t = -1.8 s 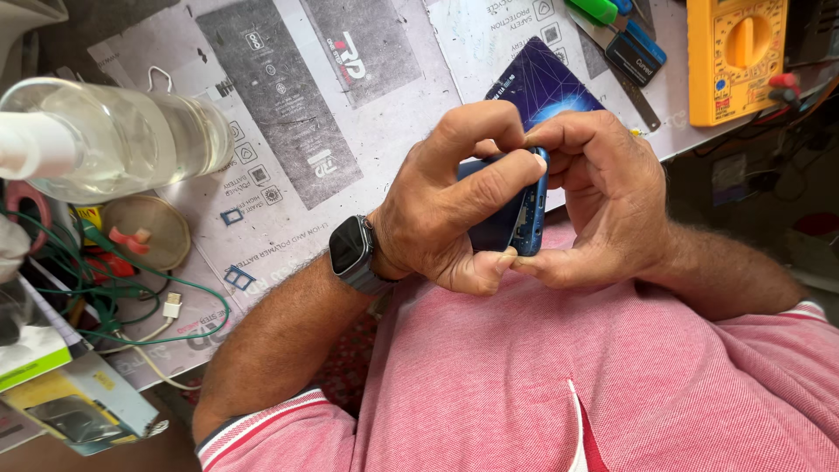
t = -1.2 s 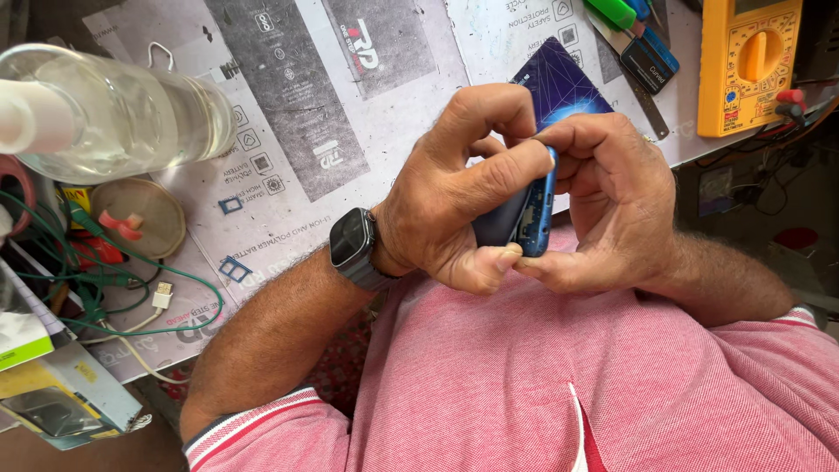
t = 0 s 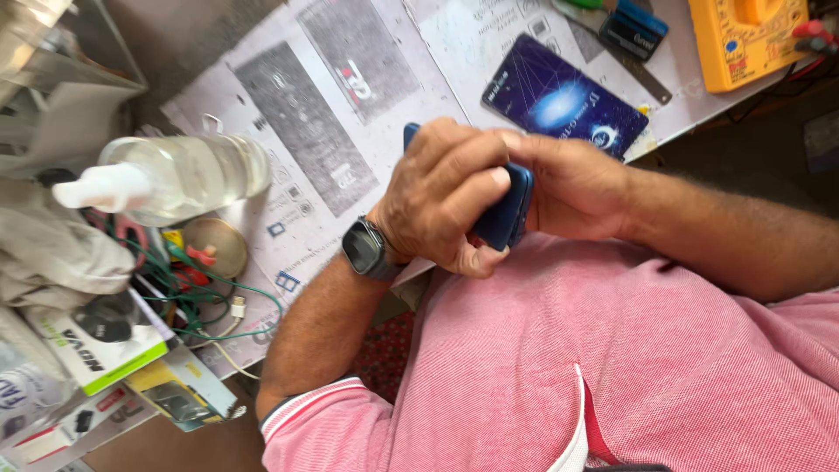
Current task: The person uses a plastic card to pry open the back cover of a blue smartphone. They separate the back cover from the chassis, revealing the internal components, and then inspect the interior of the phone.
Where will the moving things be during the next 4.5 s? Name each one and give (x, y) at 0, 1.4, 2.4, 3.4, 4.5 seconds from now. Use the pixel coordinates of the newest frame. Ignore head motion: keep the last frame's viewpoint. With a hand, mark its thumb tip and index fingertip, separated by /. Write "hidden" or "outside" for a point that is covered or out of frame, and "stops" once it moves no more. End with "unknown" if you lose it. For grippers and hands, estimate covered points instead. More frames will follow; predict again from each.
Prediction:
blue smartphone: (496, 203) (381, 127) (497, 71) (451, 106) (449, 73)
left hand: (508, 243)/(500, 171) (439, 206)/(456, 203) unknown
right hand: (512, 134)/(465, 164) (429, 143)/(378, 112) (523, 91)/(479, 19) (475, 109)/(440, 59) (465, 87)/(446, 47)

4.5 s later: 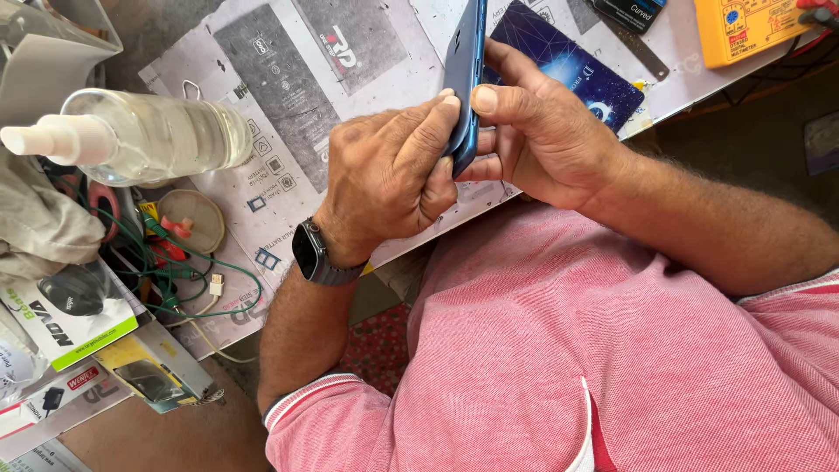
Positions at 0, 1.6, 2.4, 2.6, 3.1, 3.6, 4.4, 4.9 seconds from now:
blue smartphone: (465, 72) (454, 107) (446, 116) (447, 118) (449, 119) (453, 115) (453, 108) (459, 106)
plastic card, dark blue print with pale blue back: (564, 71) (559, 97) (522, 150) (523, 150) (522, 156) (548, 142) (514, 163) (566, 129)
left hand: (442, 147)/(449, 94) (425, 174)/(430, 153) (434, 180)/(428, 157) (438, 180)/(430, 158) (438, 178)/(433, 160) (442, 180)/(433, 161) (445, 177)/(434, 158) (425, 171)/(422, 150)
right hand: (482, 89)/(460, 41) (557, 96)/(584, 53) (509, 173)/(491, 169) (507, 173)/(488, 166) (496, 179)/(484, 173) (515, 178)/(487, 162) (515, 161)/(489, 143) (551, 149)/(525, 132)

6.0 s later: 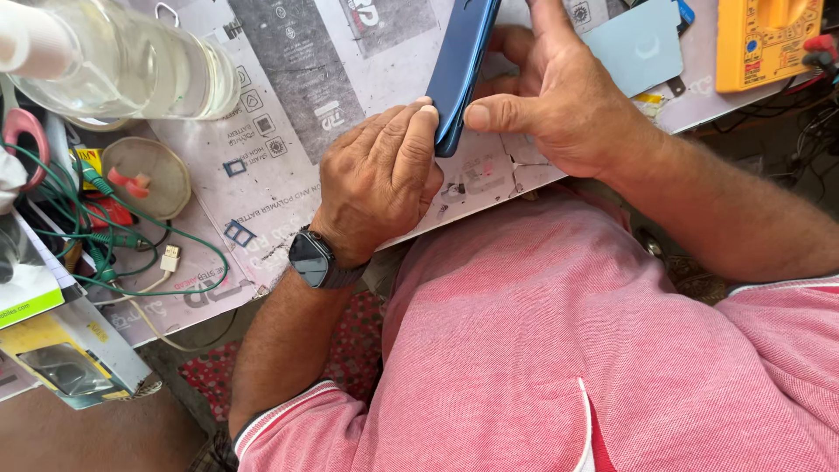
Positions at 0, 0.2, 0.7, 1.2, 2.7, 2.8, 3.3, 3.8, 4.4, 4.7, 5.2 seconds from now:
blue smartphone: (461, 59) (466, 59) (467, 64) (465, 74) (470, 103) (469, 102) (466, 88) (460, 91) (459, 94) (455, 94) (454, 102)
left hand: (423, 138)/(429, 105) (425, 140)/(431, 106) (425, 140)/(435, 109) (446, 175)/(440, 113) (475, 176)/(456, 121) (471, 173)/(458, 120) (460, 169)/(459, 116) (491, 202)/(441, 89) (485, 209)/(433, 73) (489, 213)/(433, 62) (468, 197)/(426, 55)
right hand: (469, 118)/outside (467, 134)/outside (466, 125)/(462, 15) (465, 150)/(473, 4) (494, 175)/(458, 71) (492, 171)/(456, 72) (485, 166)/(462, 20) (486, 181)/(463, 16) (485, 175)/(466, 13) (478, 187)/(457, 18) (477, 190)/(463, 23)

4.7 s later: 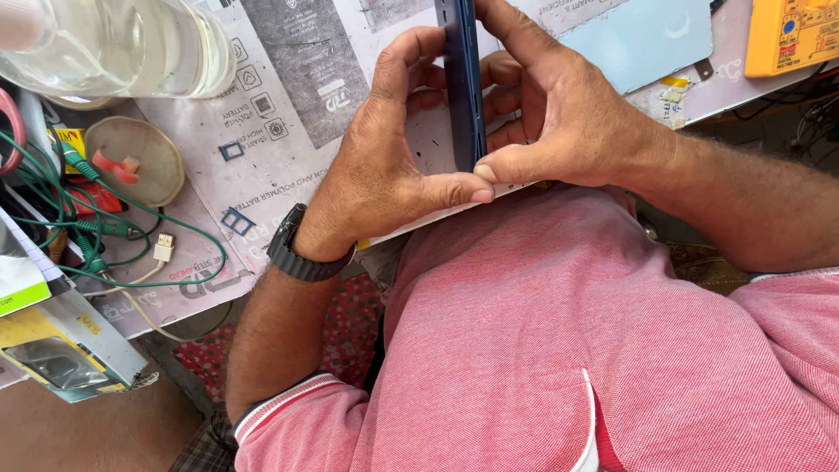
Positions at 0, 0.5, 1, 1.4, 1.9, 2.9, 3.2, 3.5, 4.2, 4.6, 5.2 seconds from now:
blue smartphone: (463, 76) (462, 84) (463, 84) (469, 80) (463, 84) (461, 80) (456, 75) (459, 74) (415, 68) (410, 54) (425, 51)
plastic card, dark blue print with pale blue back: (637, 35) (637, 35) (637, 35) (637, 35) (637, 35) (637, 35) (637, 35) (637, 35) (592, 62) (602, 140) (584, 144)
left hand: (497, 207)/(439, 39) (474, 188)/(433, 32) (461, 180)/(430, 33) (479, 197)/(437, 31) (480, 177)/(430, 34) (470, 167)/(421, 14) (467, 162)/(419, 14) (469, 162)/(421, 15) (431, 143)/outside (434, 138)/outside (446, 130)/outside
right hand: (485, 178)/outside (484, 181)/outside (483, 171)/outside (485, 176)/outside (483, 182)/outside (487, 173)/outside (482, 175)/outside (490, 174)/outside (594, 97)/outside (575, 129)/(569, 95) (510, 127)/(512, 111)

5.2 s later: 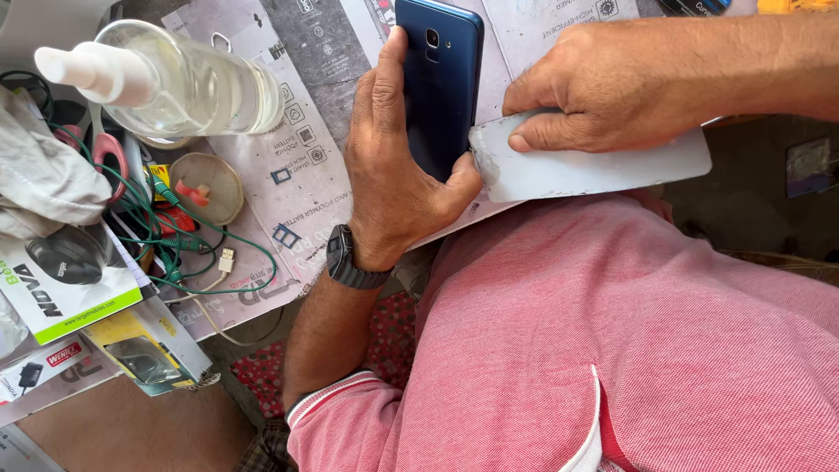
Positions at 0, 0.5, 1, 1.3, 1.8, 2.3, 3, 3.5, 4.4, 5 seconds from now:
blue smartphone: (439, 87) (449, 88) (462, 91) (471, 101) (471, 111) (467, 100) (465, 97) (474, 96) (468, 98) (475, 102)
plastic card, dark blue print with pale blue back: (590, 155) (583, 168) (602, 165) (624, 149) (635, 121) (597, 131) (589, 129) (579, 149) (585, 147) (596, 148)
left hand: (463, 150)/(387, 43) (461, 154)/(399, 40) (465, 158)/(423, 41) (463, 167)/(440, 47) (466, 177)/(446, 47) (465, 171)/(434, 50) (465, 165)/(431, 50) (470, 163)/(439, 49) (469, 166)/(432, 50) (467, 169)/(441, 57)
right hand: (520, 144)/(525, 130) (513, 140)/(523, 149) (515, 125)/(519, 141) (527, 107)/(525, 119) (547, 70)/(549, 84) (528, 125)/(526, 82) (523, 125)/(533, 101) (517, 143)/(524, 138) (510, 134)/(501, 127) (530, 139)/(534, 135)

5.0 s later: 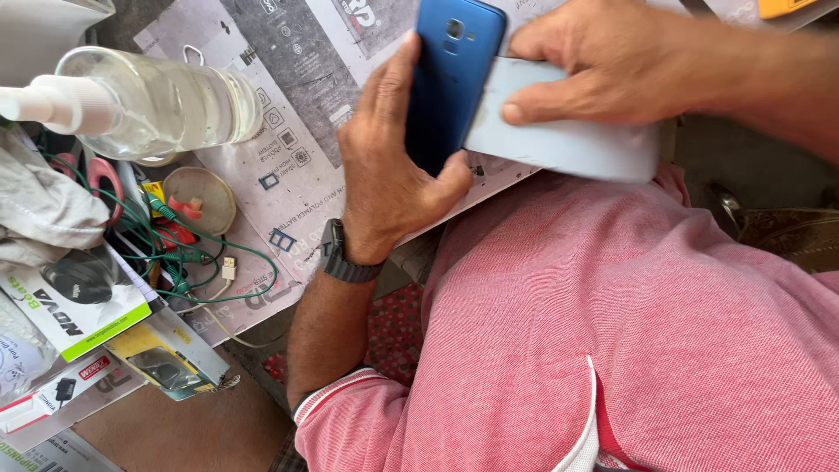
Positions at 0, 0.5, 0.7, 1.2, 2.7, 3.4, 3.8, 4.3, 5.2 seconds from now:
blue smartphone: (450, 81) (423, 73) (433, 85) (439, 79) (449, 100) (446, 79) (452, 78) (467, 79) (460, 112)
plastic card, dark blue print with pale blue back: (564, 121) (640, 25) stops
left hand: (452, 151)/(404, 40) (438, 149)/(375, 33) (448, 152)/(381, 41) (456, 148)/(398, 54) (457, 180)/(395, 44) (442, 136)/(408, 60) (453, 132)/(436, 104) (457, 138)/(460, 138) (477, 182)/(397, 14)

